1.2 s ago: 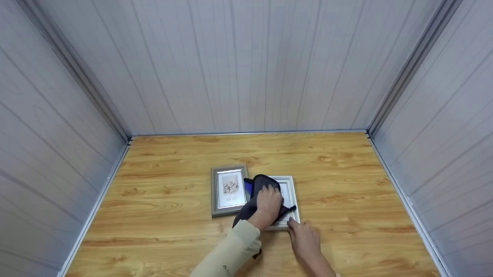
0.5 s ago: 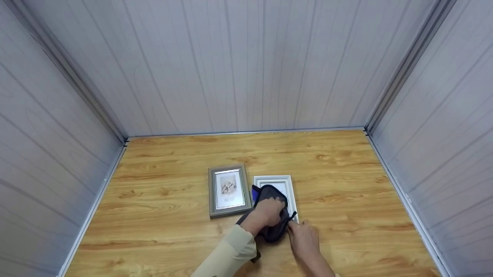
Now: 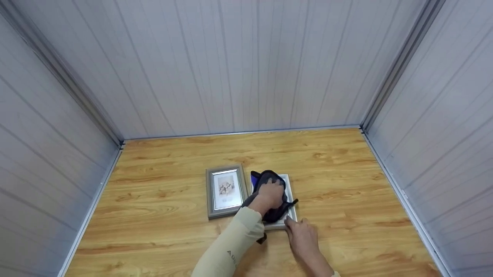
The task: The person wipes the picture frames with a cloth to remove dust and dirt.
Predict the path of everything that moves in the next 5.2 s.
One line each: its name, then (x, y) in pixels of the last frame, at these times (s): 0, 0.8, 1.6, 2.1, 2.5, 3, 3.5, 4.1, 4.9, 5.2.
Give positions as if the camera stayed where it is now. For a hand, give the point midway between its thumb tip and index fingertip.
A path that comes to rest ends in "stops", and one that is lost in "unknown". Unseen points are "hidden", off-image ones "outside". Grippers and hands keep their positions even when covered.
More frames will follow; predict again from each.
dark gray and blue cloth: (268, 198) (253, 223) (261, 199) (261, 218) (260, 220) (259, 199) (263, 198) (264, 201) (259, 210) (260, 203)
left hand: (279, 192) (267, 217) (273, 193) (275, 215) (268, 214) (271, 191) (279, 191) (276, 196) (268, 201) (266, 192)

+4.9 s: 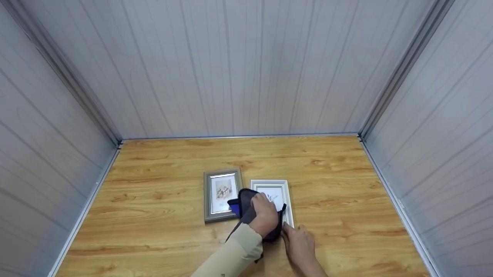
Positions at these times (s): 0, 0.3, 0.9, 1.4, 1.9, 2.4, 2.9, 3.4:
dark gray and blue cloth: (257, 215) (257, 208) (262, 237) (265, 215) (257, 208) (255, 225) (235, 236) (174, 239)
left hand: (265, 206) (264, 197) (268, 223) (274, 205) (264, 197) (260, 213) (233, 216) (161, 220)

